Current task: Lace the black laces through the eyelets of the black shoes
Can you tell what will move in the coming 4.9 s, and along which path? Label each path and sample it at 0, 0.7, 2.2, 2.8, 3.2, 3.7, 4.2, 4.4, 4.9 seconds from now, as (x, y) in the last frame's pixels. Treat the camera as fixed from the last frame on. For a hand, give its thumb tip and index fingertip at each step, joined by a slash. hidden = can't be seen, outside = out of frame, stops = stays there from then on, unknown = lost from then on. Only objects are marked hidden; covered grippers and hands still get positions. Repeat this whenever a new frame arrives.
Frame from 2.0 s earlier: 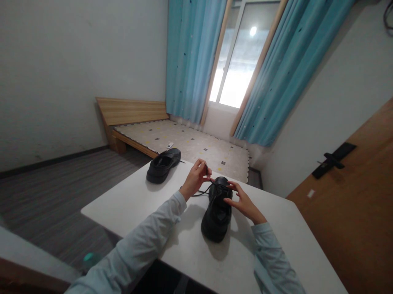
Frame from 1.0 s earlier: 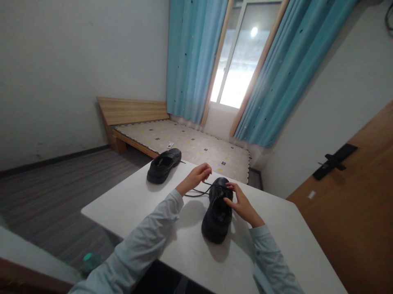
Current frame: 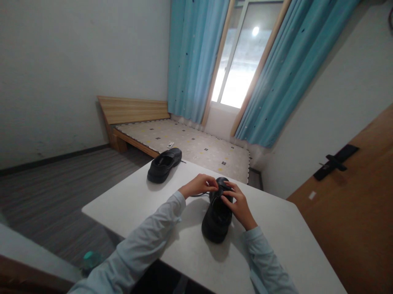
black shoelace: (215, 190) (217, 192) (233, 206) (234, 210) (234, 211) (209, 190) (209, 189) (208, 190) (211, 184)
left hand: (218, 191)/(218, 190) (221, 195)/(218, 192) (221, 202)/(225, 186) (221, 202)/(225, 186) (215, 182)/(216, 179) (201, 186)/(203, 186) (203, 188)/(203, 190) (203, 182)/(202, 181) (214, 177)/(215, 177)
right hand: (222, 196)/(220, 195) (221, 195)/(221, 197) (241, 191)/(241, 195) (238, 199)/(237, 204) (241, 205)/(236, 203) (234, 189)/(234, 189) (231, 189)/(227, 187) (233, 188)/(228, 187) (236, 186)/(233, 182)

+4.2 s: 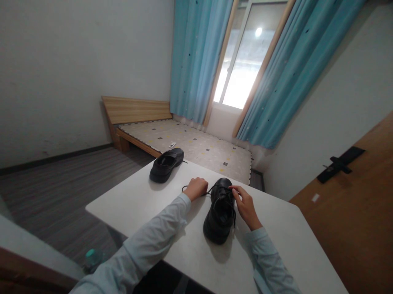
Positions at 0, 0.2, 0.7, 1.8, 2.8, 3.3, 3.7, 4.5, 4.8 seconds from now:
black shoelace: (211, 190) (210, 190) (213, 185) (233, 183) (235, 183) (235, 183) (234, 185) (230, 193) (230, 193)
left hand: (205, 189)/(205, 191) (205, 182)/(204, 182) (216, 178)/(217, 178) (224, 187)/(226, 181) (224, 189)/(224, 187) (225, 191)/(226, 190) (224, 193)/(226, 193) (225, 195)/(225, 195) (226, 195)/(228, 193)
right hand: (233, 190)/(229, 188) (235, 189)/(230, 188) (238, 187)/(235, 183) (239, 187)/(241, 188) (235, 193)/(239, 197) (235, 192)/(240, 197) (234, 193)/(240, 197) (232, 196)/(229, 202) (232, 195)/(229, 201)

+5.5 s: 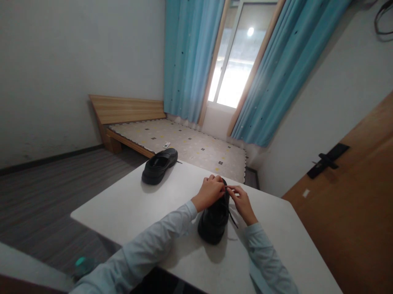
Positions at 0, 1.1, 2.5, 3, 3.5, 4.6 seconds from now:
black shoelace: (227, 189) (236, 187) (211, 177) (207, 179) (206, 180) (219, 192)
left hand: (224, 192)/(223, 191) (219, 181)/(218, 181) (192, 158)/(192, 161) (188, 156)/(189, 159) (184, 154)/(185, 159) (215, 191)/(216, 190)
right hand: (228, 189)/(225, 188) (244, 187)/(245, 186) (233, 198)/(233, 196) (232, 192)/(232, 194) (231, 194)/(232, 197) (227, 192)/(223, 193)

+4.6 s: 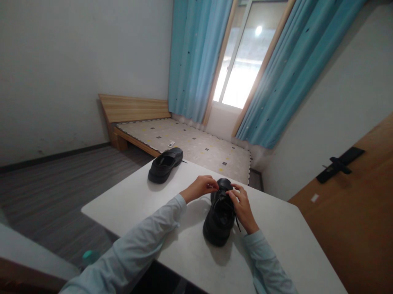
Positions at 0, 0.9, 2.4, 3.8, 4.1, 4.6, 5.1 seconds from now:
black shoelace: (222, 192) (224, 192) (223, 192) (245, 194) (248, 195) (239, 195) (231, 197)
left hand: (217, 191)/(218, 190) (219, 193)/(222, 193) (220, 191)/(221, 191) (222, 203)/(224, 182) stops
right hand: (230, 192)/(225, 194) (229, 192)/(223, 192) (226, 192)/(222, 194) (277, 182)/(276, 187) (285, 184)/(286, 190) (244, 190)/(243, 185) (231, 197)/(231, 188)

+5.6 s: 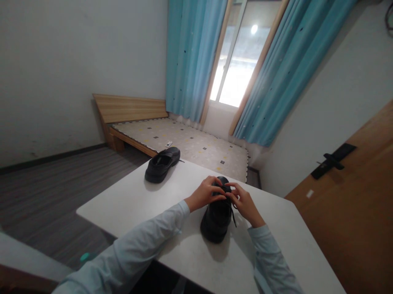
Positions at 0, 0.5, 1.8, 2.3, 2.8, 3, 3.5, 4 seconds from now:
black shoelace: (227, 194) (224, 192) (213, 190) (222, 192) stops
left hand: (225, 199)/(225, 194) (224, 197)/(225, 196) (212, 177)/(211, 179) (218, 182)/(215, 185) (220, 186)/(218, 185) (220, 187)/(217, 186) (218, 185)/(217, 186) (215, 183)/(213, 186)

